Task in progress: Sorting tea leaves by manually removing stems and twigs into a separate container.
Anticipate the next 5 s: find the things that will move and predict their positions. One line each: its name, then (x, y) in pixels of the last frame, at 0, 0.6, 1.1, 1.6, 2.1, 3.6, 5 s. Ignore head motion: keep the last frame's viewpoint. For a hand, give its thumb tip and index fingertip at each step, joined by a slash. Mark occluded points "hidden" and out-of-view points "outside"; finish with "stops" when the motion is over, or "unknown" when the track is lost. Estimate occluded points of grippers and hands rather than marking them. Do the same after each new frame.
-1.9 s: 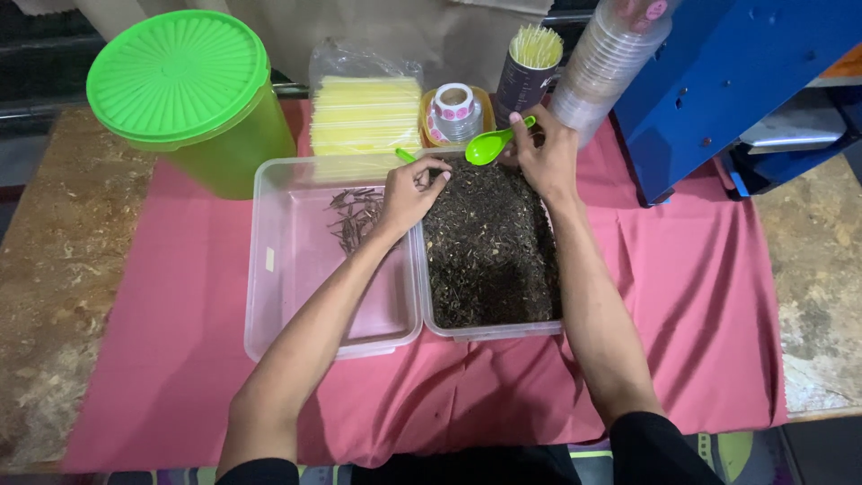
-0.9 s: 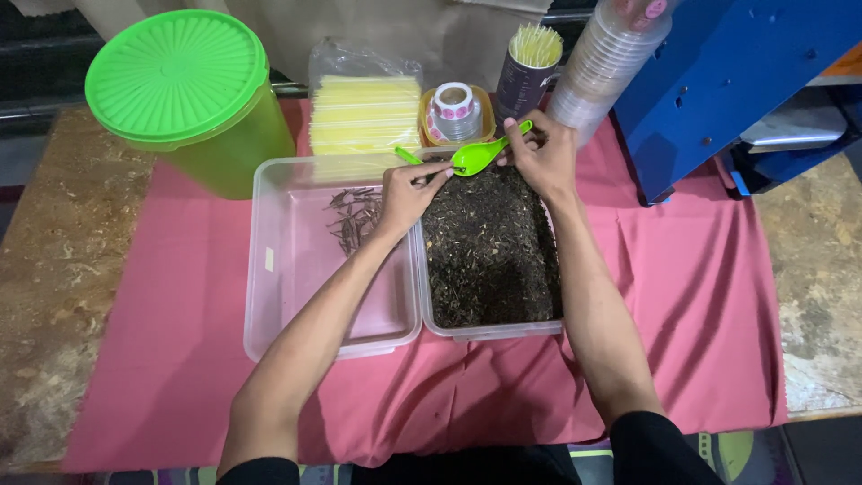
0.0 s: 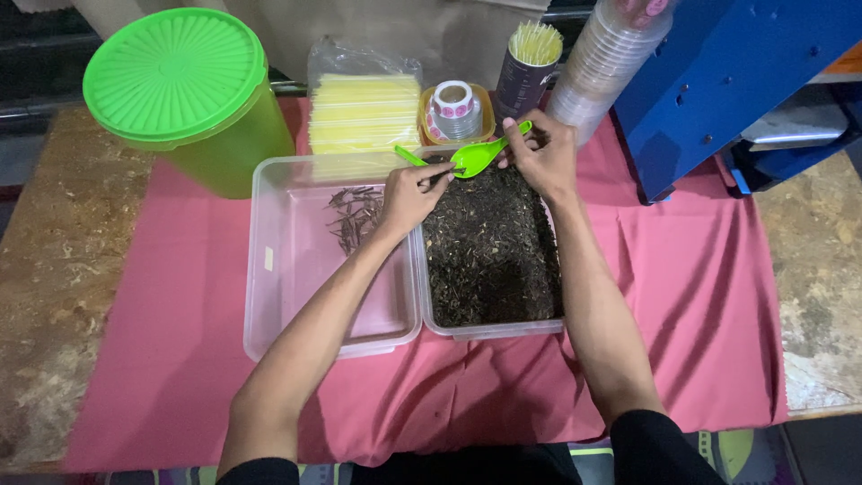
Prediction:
green plastic spoon: (482, 154) (484, 154) (484, 152) (506, 133) (523, 159) (513, 146) (500, 158)
right hand: (506, 124)/(506, 133) (510, 122)/(507, 133) (509, 120)/(507, 131) (532, 102)/(534, 112) (522, 117)/(533, 136) (528, 107)/(529, 124) (519, 110)/(517, 130)

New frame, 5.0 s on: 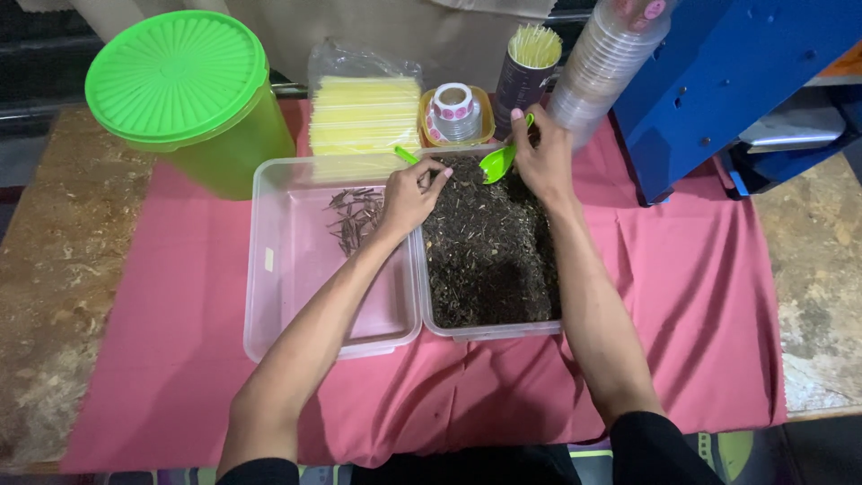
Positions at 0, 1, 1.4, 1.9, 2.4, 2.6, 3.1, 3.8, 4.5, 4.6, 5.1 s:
green plastic spoon: (500, 159) (481, 160) (480, 160) (482, 160) (488, 151) (490, 150) (490, 151) (482, 156) (460, 158) (460, 160) (448, 173)
left hand: (448, 177)/(447, 176) (455, 190)/(464, 172) (455, 189)/(458, 180) (452, 186)/(458, 176) (456, 198)/(460, 189) (456, 205)/(463, 193) (458, 198)/(462, 190) (444, 188)/(448, 176) (449, 184)/(450, 176) (445, 184)/(444, 176) (386, 222)/(389, 217)
right hand: (519, 111)/(517, 131) (497, 122)/(493, 136) (499, 119)/(494, 135) (500, 118)/(494, 136) (492, 126)/(493, 134) (499, 121)/(499, 130) (501, 121)/(501, 133) (491, 122)/(492, 135) (464, 139)/(464, 145) (466, 135)/(466, 141) (457, 139)/(466, 157)

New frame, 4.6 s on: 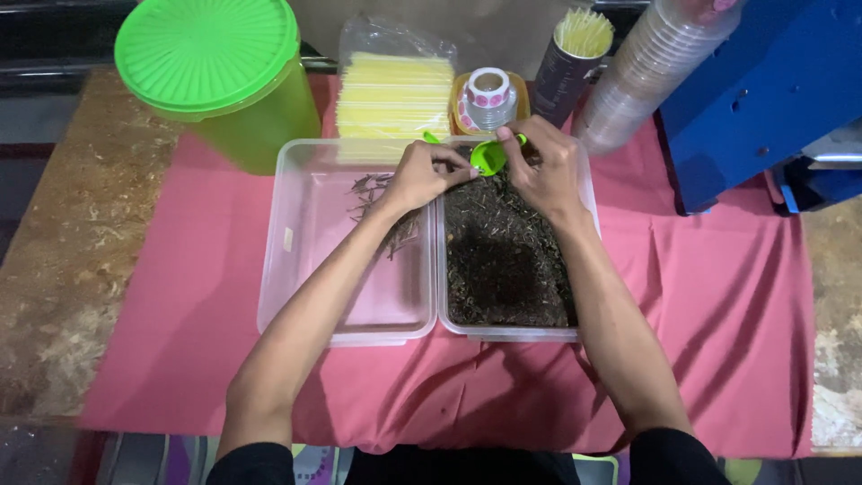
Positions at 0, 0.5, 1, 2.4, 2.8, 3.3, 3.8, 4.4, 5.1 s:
green plastic spoon: (492, 155) (477, 168) (494, 161) (538, 160) (522, 157) (538, 148) (543, 148) (543, 148) (535, 171)
left hand: (472, 177)/(472, 170) (407, 212)/(410, 207) (427, 190)/(427, 187) (472, 172)/(480, 165) (482, 182)/(493, 166) (485, 178)/(491, 170) (478, 180)/(488, 163) (475, 182)/(488, 169) (478, 166)/(485, 158)
right hand: (500, 129)/(500, 135) (490, 133)/(498, 152) (515, 124)/(512, 137) (536, 122)/(538, 131) (528, 120)/(522, 132) (548, 111)/(542, 121) (559, 105)/(552, 121) (565, 106)/(559, 119) (526, 129)/(529, 143)

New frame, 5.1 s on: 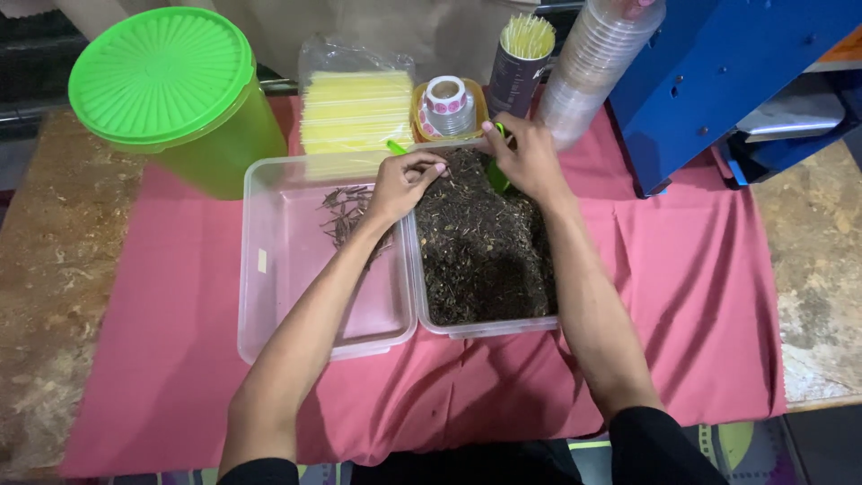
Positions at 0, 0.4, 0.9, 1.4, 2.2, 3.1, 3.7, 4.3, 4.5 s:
green plastic spoon: (497, 168) (485, 151) (516, 120) (479, 138) (482, 167) (488, 145) (494, 155) (483, 157) (482, 164)
left hand: (443, 169)/(448, 161) (445, 175)/(446, 164) (444, 170)/(447, 163) (446, 177)/(446, 170) (452, 194)/(456, 187) (449, 185)/(451, 179) stops
right hand: (483, 129)/(488, 142) (489, 114)/(484, 123) (505, 112)/(514, 126) (484, 118)/(483, 124) (482, 132)/(483, 151) (503, 111)/(495, 127) (509, 116)/(499, 130) (481, 128)/(479, 138) (485, 122)/(487, 132)

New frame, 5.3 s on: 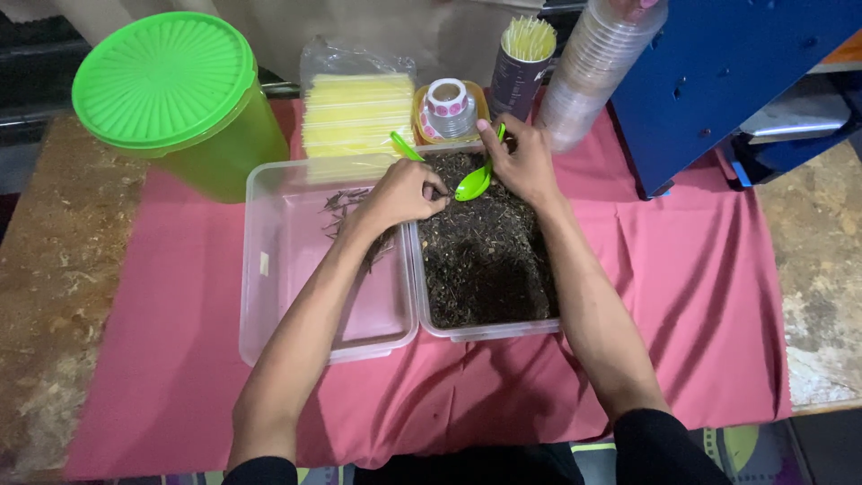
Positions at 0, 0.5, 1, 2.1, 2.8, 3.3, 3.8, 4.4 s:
green plastic spoon: (478, 176) (480, 175) (532, 164) (518, 160) (512, 167) (491, 159) (513, 155) (516, 166)
left hand: (445, 205)/(446, 198) (444, 209)/(443, 203) (454, 212)/(460, 197) (449, 182)/(461, 153) (447, 182)/(458, 172) (454, 190)/(463, 179) (450, 188)/(460, 183) (450, 183)/(457, 182)
right hand: (483, 126)/(490, 143) (484, 127)/(491, 144) (517, 108)/(531, 125) (504, 115)/(516, 127) (489, 133)/(495, 145) (488, 120)/(488, 137) (503, 117)/(512, 128) (506, 139)/(507, 136)

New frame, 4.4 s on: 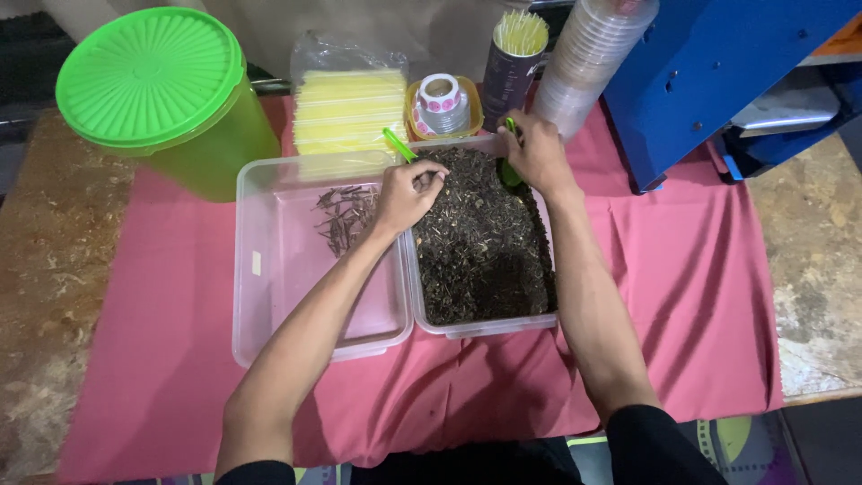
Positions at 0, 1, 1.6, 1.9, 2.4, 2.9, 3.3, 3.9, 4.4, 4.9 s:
green plastic spoon: (510, 162) (490, 157) (472, 150) (468, 149) (496, 151) (510, 163) (501, 160) (487, 157) (468, 151) (462, 152)
left hand: (444, 180)/(451, 178) (443, 178)/(452, 173) (443, 184)/(445, 175) (444, 186)/(448, 175) (444, 186)/(450, 181) (447, 187)/(451, 185) (449, 190)/(449, 185) (453, 189)/(452, 186) (432, 180)/(433, 169) (427, 174)/(434, 169)
right hand: (499, 135)/(500, 131) (493, 118)/(486, 115) (481, 120)/(476, 115) (474, 124)/(470, 119) (497, 112)/(492, 104) (498, 137)/(494, 132) (489, 130)/(483, 122) (491, 120)/(481, 113) (474, 130)/(464, 125) (471, 132)/(464, 128)

